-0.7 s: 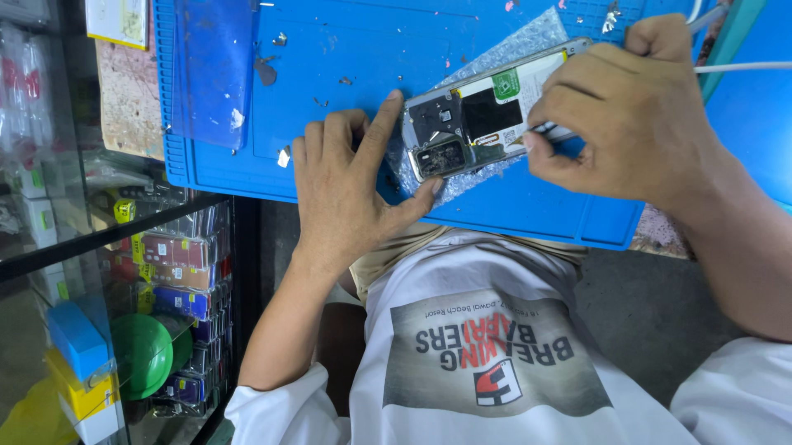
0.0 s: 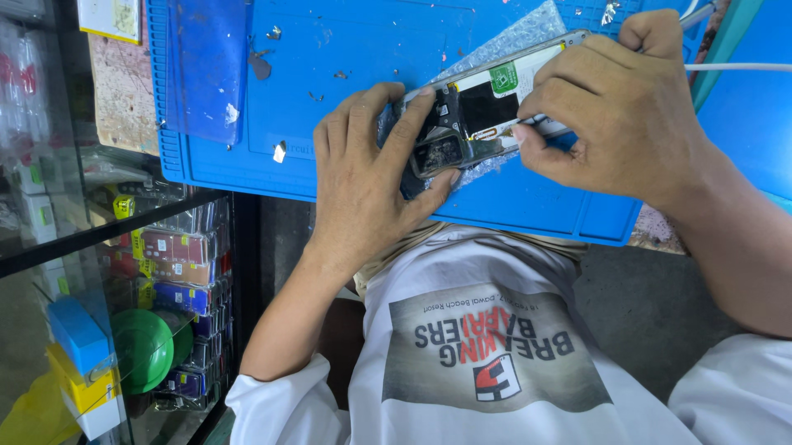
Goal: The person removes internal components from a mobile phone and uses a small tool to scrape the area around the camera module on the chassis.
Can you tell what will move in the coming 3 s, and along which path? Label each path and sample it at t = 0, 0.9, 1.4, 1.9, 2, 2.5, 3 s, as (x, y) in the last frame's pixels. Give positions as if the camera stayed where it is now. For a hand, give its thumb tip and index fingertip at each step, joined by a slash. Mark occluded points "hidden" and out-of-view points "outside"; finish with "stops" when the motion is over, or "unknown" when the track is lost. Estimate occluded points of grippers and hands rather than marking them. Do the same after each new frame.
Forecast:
thin metal hand tool: (614, 69) (582, 71) (584, 71) (590, 68) (590, 69) (588, 71) (586, 77)
left hand: (455, 179)/(431, 97) (451, 177)/(452, 109) (450, 173)/(476, 136) (456, 176)/(466, 148) (463, 173)/(465, 150) (484, 170)/(480, 152) (490, 185)/(497, 171)
right hand: (526, 129)/(542, 121) (495, 128)/(508, 127) (499, 128)/(512, 120) (525, 118)/(543, 111) (525, 120)/(545, 111) (523, 120)/(537, 107) (518, 126)/(538, 110)

